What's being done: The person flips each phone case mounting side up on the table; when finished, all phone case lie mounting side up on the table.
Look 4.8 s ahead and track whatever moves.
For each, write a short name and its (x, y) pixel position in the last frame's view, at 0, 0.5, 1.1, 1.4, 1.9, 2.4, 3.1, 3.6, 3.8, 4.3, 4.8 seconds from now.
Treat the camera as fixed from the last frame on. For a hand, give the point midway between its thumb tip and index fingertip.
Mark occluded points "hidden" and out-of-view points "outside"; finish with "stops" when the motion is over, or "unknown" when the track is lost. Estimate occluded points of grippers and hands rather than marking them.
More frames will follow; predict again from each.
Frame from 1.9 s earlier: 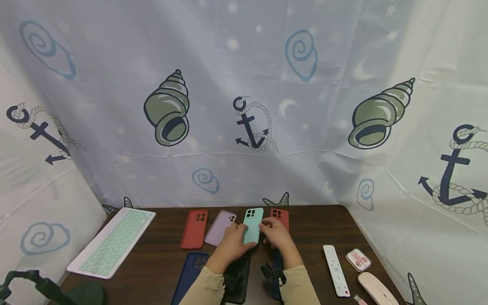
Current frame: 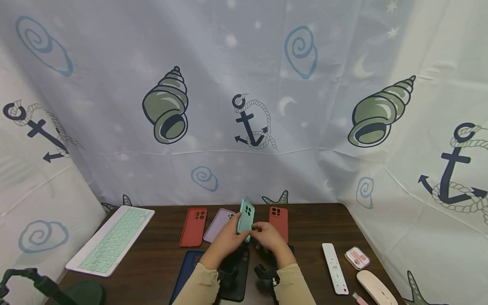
left hand: (239, 220) (239, 223) (237, 230) (238, 228) (259, 225) (268, 227) (268, 230) (268, 231) (269, 231) (271, 229) (268, 225)
right hand: (243, 228) (245, 228) (246, 227) (247, 226) (271, 216) (282, 221) (282, 222) (280, 220) (280, 219) (276, 216) (272, 216)

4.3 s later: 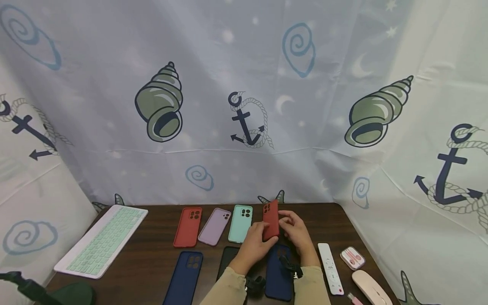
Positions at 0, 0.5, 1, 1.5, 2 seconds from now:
left hand: (266, 229) (264, 225) (263, 219) (258, 221) (260, 224)

